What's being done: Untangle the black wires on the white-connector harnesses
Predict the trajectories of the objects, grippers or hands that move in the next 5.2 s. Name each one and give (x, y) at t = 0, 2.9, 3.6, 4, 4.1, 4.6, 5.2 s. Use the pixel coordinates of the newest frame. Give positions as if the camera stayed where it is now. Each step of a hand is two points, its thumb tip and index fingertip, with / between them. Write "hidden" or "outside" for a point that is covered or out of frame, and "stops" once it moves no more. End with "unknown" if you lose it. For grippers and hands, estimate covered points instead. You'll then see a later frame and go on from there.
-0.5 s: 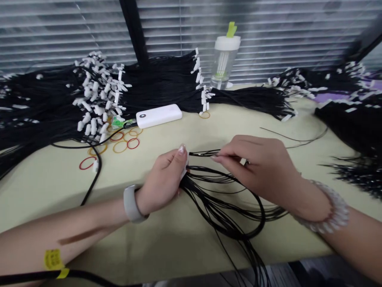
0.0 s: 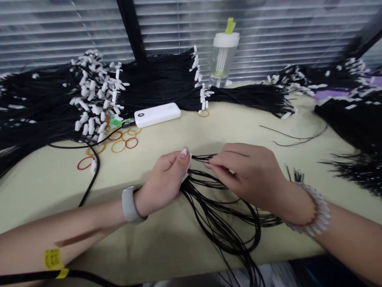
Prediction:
black wire harness bundle with white connector: (215, 199) (211, 193) (220, 190) (219, 193) (219, 193) (217, 196) (217, 199)
right hand: (213, 165)/(213, 170) (202, 184)/(208, 196) (256, 147)/(257, 149) (337, 87)/(346, 35) (293, 113)/(306, 65) (220, 164)/(219, 169) (217, 165)/(214, 169)

